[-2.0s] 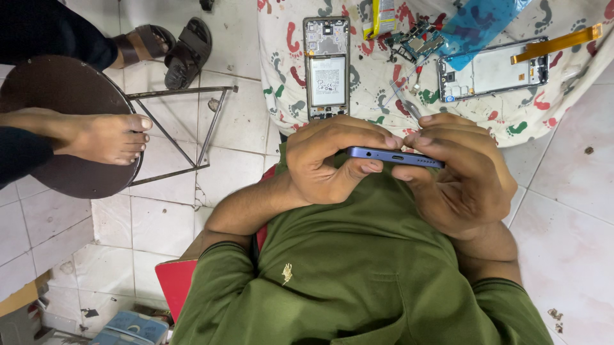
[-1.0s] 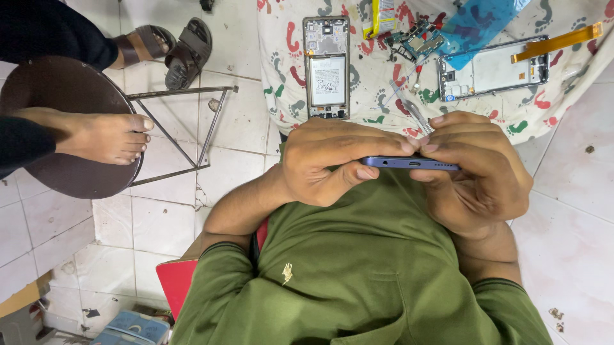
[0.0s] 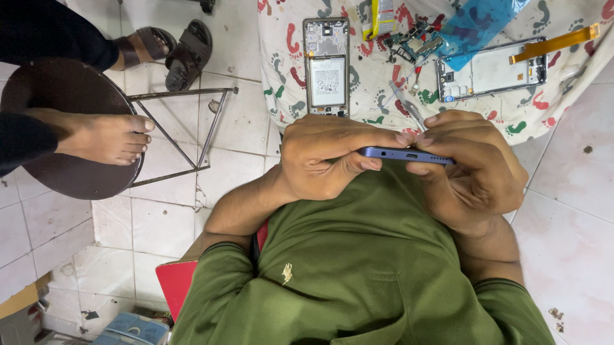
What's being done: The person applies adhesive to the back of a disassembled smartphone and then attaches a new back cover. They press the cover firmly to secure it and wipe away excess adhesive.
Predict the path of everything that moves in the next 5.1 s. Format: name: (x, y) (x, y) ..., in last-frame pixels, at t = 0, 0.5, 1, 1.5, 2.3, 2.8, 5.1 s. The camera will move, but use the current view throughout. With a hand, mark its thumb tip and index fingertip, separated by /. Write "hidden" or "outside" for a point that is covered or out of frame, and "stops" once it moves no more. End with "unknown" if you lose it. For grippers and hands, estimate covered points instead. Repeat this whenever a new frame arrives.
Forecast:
blue smartphone: (407, 156) (404, 162) (395, 191) (392, 194) (397, 153) (378, 132) (322, 94)
left hand: (377, 162)/(395, 140) (382, 165)/(395, 146) (384, 196)/(392, 177) (381, 198)/(390, 180) (383, 158)/(384, 138) (375, 132)/(374, 111) (317, 105)/(318, 87)
right hand: (409, 158)/(436, 141) (403, 163)/(430, 148) (393, 195)/(424, 177) (392, 202)/(423, 182) (398, 154)/(424, 139) (373, 135)/(396, 121) unknown

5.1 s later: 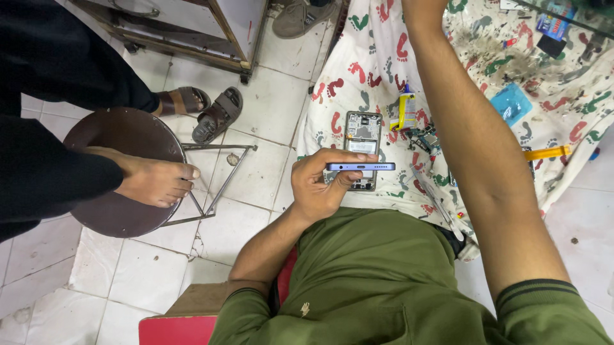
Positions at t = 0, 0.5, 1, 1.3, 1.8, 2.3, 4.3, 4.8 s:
blue smartphone: (361, 167) (365, 167) (363, 179) (361, 182) (373, 185) (379, 179) (350, 156) (344, 156)
left hand: (357, 174)/(356, 161) (362, 163)/(363, 149) (362, 167)/(364, 156) (362, 171)/(364, 161) (374, 176)/(375, 165) (395, 183)/(380, 162) (352, 144)/(329, 136) (338, 122)/(322, 128)

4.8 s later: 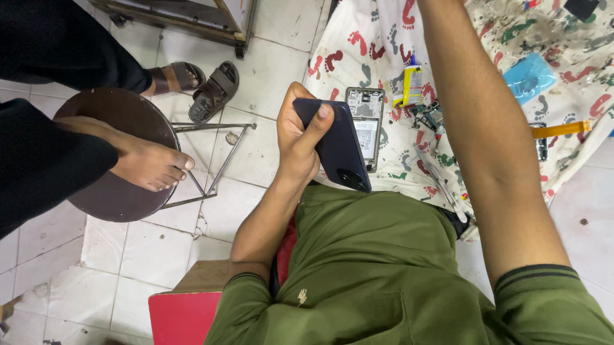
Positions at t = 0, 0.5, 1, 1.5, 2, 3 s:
blue smartphone: (336, 144) (331, 146) (340, 151) (345, 152) (344, 177) (349, 205)
left hand: (328, 107)/(312, 113) (342, 112)/(319, 114) (358, 120)/(333, 117) (354, 116)/(338, 121) (365, 147)/(358, 124) (369, 164)/(399, 157)

